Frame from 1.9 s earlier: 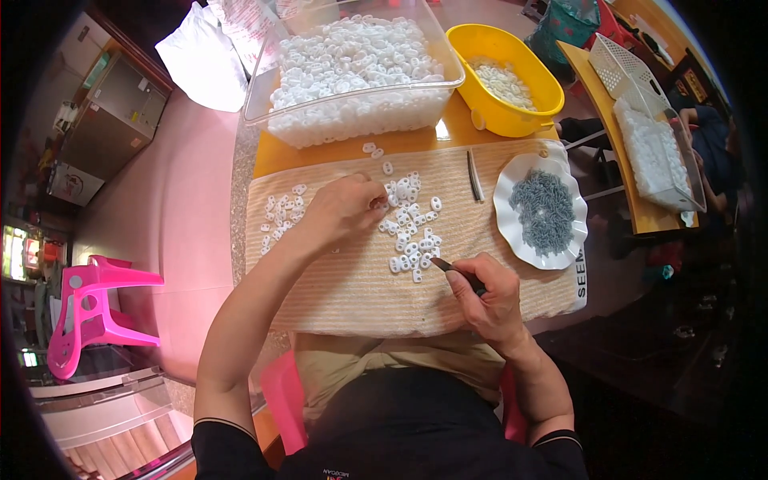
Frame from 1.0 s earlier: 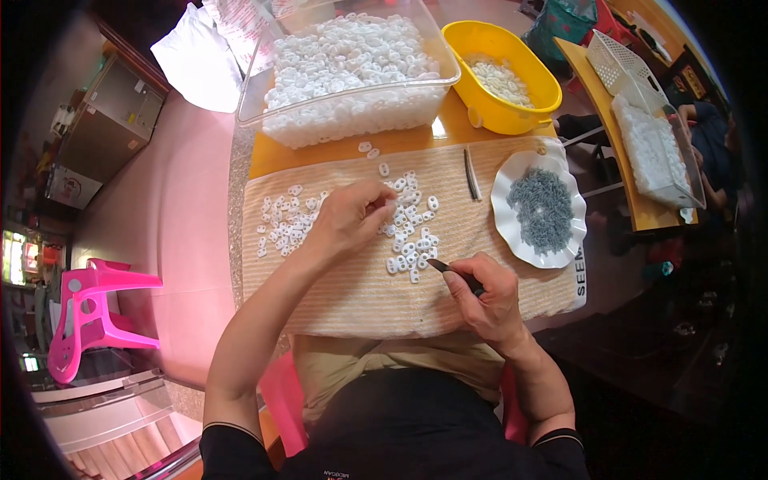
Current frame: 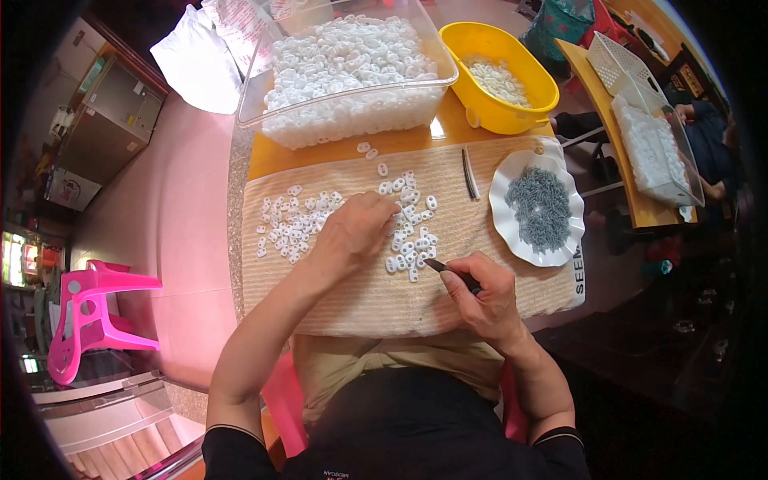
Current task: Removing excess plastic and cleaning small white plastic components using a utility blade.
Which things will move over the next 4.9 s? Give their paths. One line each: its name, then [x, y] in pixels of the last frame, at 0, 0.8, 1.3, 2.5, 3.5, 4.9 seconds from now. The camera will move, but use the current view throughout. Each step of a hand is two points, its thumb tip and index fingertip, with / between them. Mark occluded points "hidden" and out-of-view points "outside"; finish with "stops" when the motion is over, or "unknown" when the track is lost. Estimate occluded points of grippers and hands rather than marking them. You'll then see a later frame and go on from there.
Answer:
utility knife with teal handle: [456, 275] [456, 276] [457, 277] [460, 276] [461, 276] [456, 299]
left hand: [392, 221]/[393, 213] [393, 224]/[392, 217] [396, 217]/[391, 210] [363, 159]/[369, 150] [376, 160]/[382, 149] [410, 286]/[409, 284]
right hand: [452, 279]/[438, 259] [452, 281]/[438, 261] [454, 279]/[437, 261] [449, 279]/[452, 275] [453, 278]/[441, 264] [441, 297]/[443, 288]

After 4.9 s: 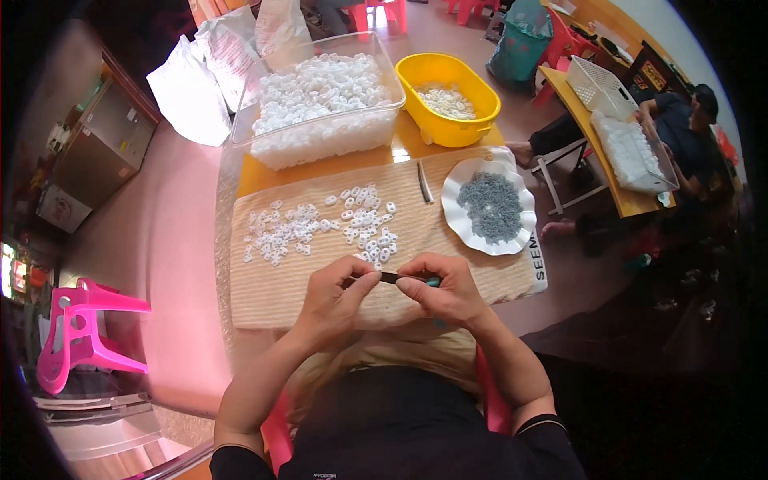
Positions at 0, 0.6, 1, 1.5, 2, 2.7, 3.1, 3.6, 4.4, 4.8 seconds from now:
utility knife with teal handle: [412, 281] [429, 302] [582, 232] [611, 218] [632, 206] [632, 205] [630, 205] stops
left hand: [373, 277]/[372, 276] [403, 320]/[407, 319] [408, 329]/[411, 326] [394, 337]/[394, 330] [401, 346]/[403, 339] [402, 344]/[404, 336] [393, 336]/[394, 329] [359, 277]/[354, 259] [356, 274]/[353, 265] [342, 279]/[342, 269]
right hand: [401, 283]/[402, 276] [402, 284]/[389, 268] [547, 214]/[524, 204] [600, 206]/[603, 213] [623, 205]/[623, 205] [620, 198]/[628, 202] [620, 200]/[629, 199] [614, 203]/[618, 205] [573, 218]/[575, 210] [483, 252]/[481, 245]

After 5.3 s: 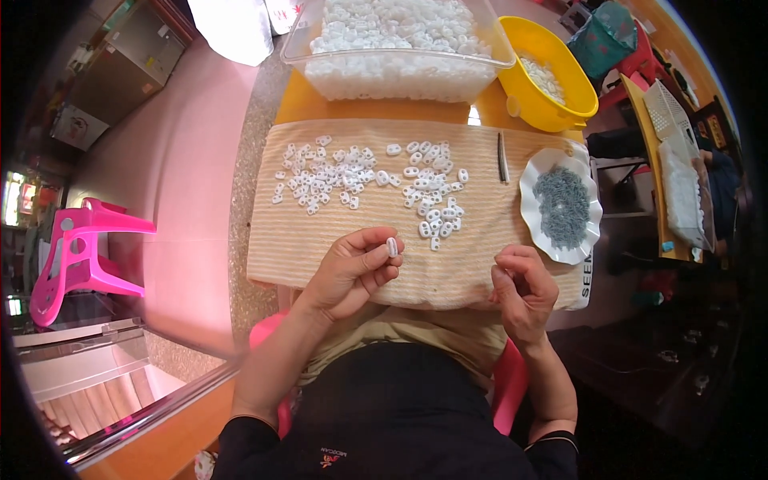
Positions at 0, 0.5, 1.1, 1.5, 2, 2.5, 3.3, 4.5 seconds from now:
thin black pointed tool: [499, 157] [499, 157] [499, 157] [499, 157] [499, 157] [494, 154] [491, 155] [454, 241]
thin white stick: [504, 158] [504, 158] [504, 158] [494, 146] [508, 129] [509, 145] stops
white oval plastic component: [392, 247] [388, 248] [395, 254] [397, 255] [398, 254] [398, 254] [400, 248] [412, 244]
left hand: [382, 248]/[389, 231] [377, 249]/[385, 230] [385, 255]/[394, 241] [389, 257]/[397, 243] [390, 256]/[397, 242] [389, 255]/[398, 243] [391, 249]/[398, 236] [403, 243]/[409, 230]
right hand: [499, 270]/[499, 263] [489, 260]/[488, 254] [508, 168]/[508, 155] [509, 163]/[502, 142] [509, 155]/[508, 150] [505, 155]/[509, 157] [497, 165]/[489, 145] [439, 247]/[431, 233]

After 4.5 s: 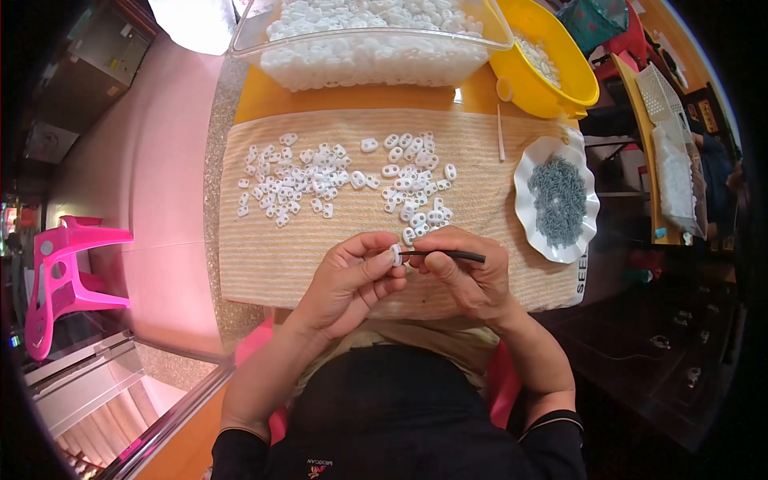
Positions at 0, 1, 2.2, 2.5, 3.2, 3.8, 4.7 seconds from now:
thin black pointed tool: [444, 254] [436, 231] [478, 286] [497, 302] [482, 308] [479, 299] [481, 309]
white oval plastic component: [396, 254] [400, 253] [407, 261] [406, 261] [405, 264] [378, 259] hidden
left hand: [385, 255]/[391, 238] [391, 251]/[400, 239] [399, 258]/[411, 240] [399, 258]/[412, 239] [394, 263]/[407, 243] [365, 257]/[380, 235] [406, 242]/[405, 228]
right hand: [426, 260]/[417, 244] [413, 240]/[408, 247] [498, 274]/[456, 271] [514, 290]/[482, 289] [474, 303]/[462, 300] [468, 293]/[460, 293] [467, 311]/[459, 308]

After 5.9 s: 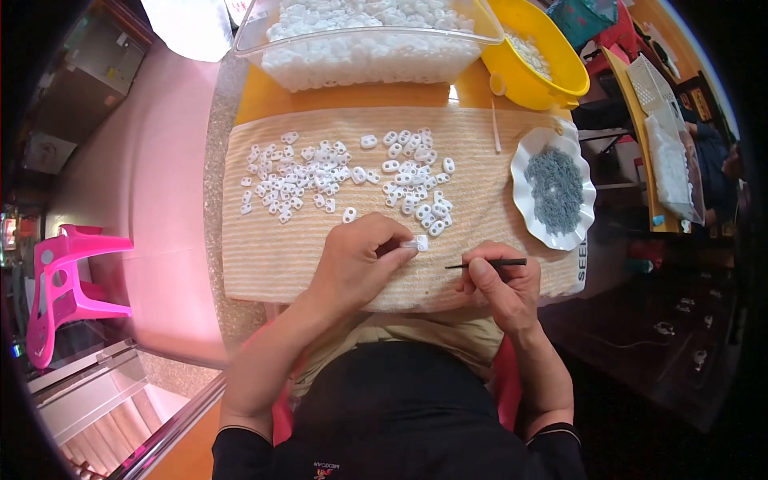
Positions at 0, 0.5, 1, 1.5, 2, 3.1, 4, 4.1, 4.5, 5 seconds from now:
thin black pointed tool: [488, 263] [454, 244] [464, 235] [455, 251] [455, 250] [482, 224] [484, 227] [486, 227] [493, 223] [465, 243]
white oval plastic component: [415, 244] [415, 243] [416, 242] [417, 252] [417, 246] [369, 221] hidden hidden hidden [363, 223]
white oval plastic component: hidden hidden hidden hidden hidden hidden hidden [446, 207] [417, 224] [422, 239]
left hand: [411, 250]/[408, 241] [413, 252]/[411, 240] [416, 252]/[415, 239] [416, 260]/[411, 250] [419, 256]/[413, 245] [364, 230]/[364, 221] [437, 212]/[433, 207] [437, 212]/[436, 201] [403, 224]/[410, 208] [409, 239]/[419, 225]
right hand: [470, 267]/[465, 262] [428, 247]/[432, 228] [435, 240]/[440, 223] [430, 253]/[431, 240] [433, 245]/[434, 237] [474, 219]/[474, 204] [474, 221]/[475, 206] [474, 220]/[476, 205] [477, 225]/[470, 203] [450, 249]/[439, 233]

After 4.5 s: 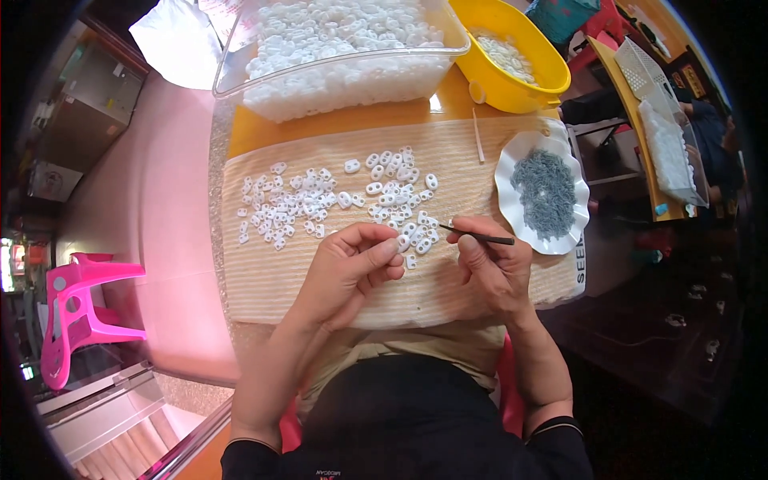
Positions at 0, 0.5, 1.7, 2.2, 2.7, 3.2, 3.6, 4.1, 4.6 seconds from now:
thin black pointed tool: [478, 235] [451, 258] [455, 258] [447, 259] [444, 255] [448, 267] [447, 258] stops
white oval plastic component: [402, 242] [408, 257] [407, 264] [410, 270] [416, 283] [410, 270] [414, 281] stops
left hand: [388, 244]/[395, 228] [395, 259]/[405, 243] [394, 264]/[406, 250] [399, 270]/[407, 255] [409, 281]/[421, 268] [397, 269]/[407, 257] [406, 282]/[416, 269] [401, 273]/[409, 264] [406, 278]/[415, 266]
right hand: [462, 239]/[454, 217] [436, 265]/[425, 250] [439, 263]/[429, 253] [423, 278]/[420, 265] [432, 260]/[422, 272] [424, 272]/[419, 265] [426, 270]/[419, 270] stops

